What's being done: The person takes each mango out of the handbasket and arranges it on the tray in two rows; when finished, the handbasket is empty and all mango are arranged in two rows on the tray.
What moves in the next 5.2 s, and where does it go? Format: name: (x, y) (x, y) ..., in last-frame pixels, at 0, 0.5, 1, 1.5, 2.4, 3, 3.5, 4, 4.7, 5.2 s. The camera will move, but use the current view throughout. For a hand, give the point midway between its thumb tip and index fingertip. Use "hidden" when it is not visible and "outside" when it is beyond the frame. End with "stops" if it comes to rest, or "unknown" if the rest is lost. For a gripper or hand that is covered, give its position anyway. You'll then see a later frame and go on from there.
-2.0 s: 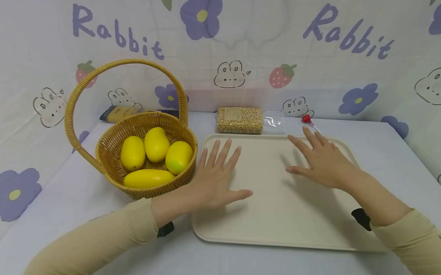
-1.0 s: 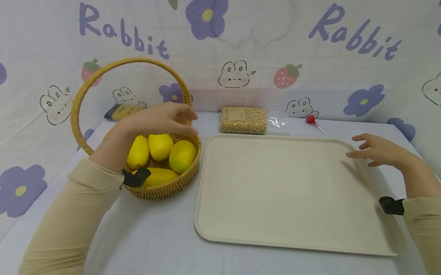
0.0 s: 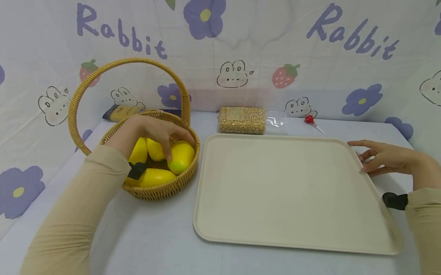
yellow mango with a green tip: (181, 157) (180, 158) (179, 158) (178, 158) (183, 135) (231, 100) (268, 100) (280, 121) (290, 142) (287, 148)
left hand: (191, 151) (190, 154) (189, 156) (186, 156) (193, 134) (236, 104) (270, 103) (281, 122) (288, 140) (285, 144)

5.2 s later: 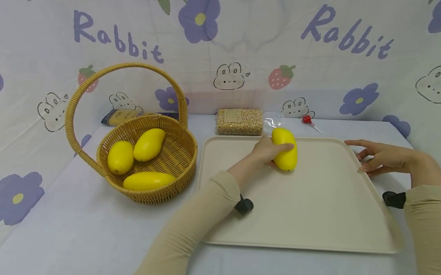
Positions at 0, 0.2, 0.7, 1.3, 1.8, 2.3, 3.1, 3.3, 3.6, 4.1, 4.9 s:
left hand: (283, 145) (282, 146) (279, 143) (275, 137) (274, 120) (257, 114) (204, 107) (197, 107) (187, 109) (176, 112) (171, 123)

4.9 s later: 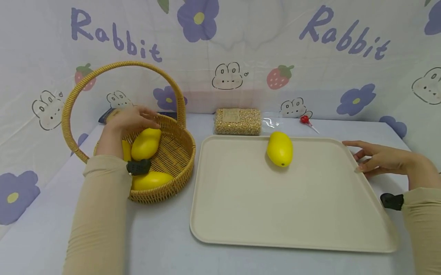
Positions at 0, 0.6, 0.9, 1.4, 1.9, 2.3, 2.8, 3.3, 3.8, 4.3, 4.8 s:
yellow mango: (146, 144) (150, 146) (152, 147) (154, 148) (156, 147) (166, 135) (190, 123) (216, 110) (236, 109) (245, 118) (251, 130)
left hand: (169, 122) (171, 132) (172, 136) (174, 139) (174, 140) (182, 131) (202, 117) (224, 105) (242, 103) (249, 111) (254, 123)

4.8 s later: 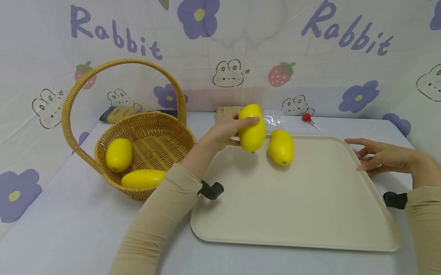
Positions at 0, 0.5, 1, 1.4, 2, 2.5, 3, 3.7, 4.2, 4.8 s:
yellow mango: (252, 128) (255, 137) (252, 142) (252, 144) stops
left hand: (255, 121) (255, 130) (252, 135) (251, 138) (252, 140) (250, 137) (253, 125) (247, 110) (224, 102) (200, 118)

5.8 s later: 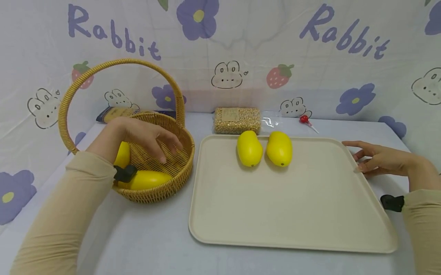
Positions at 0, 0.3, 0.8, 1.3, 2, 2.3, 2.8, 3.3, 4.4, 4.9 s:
yellow mango: (147, 180) (147, 180) (147, 180) (147, 180) (150, 178) (155, 177) (164, 172) (166, 172) (183, 139) (226, 128)
left hand: (183, 154) (178, 161) (173, 169) (169, 176) (171, 173) (176, 168) (186, 161) (184, 162) (197, 131) (232, 117)

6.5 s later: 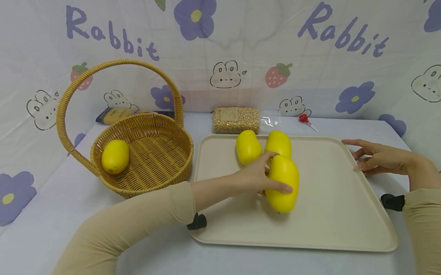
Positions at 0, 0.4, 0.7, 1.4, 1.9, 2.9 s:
yellow mango: (283, 184) (284, 189) (286, 192) (285, 196) stops
left hand: (281, 168) (282, 172) (283, 175) (284, 177) (286, 180) (280, 158)

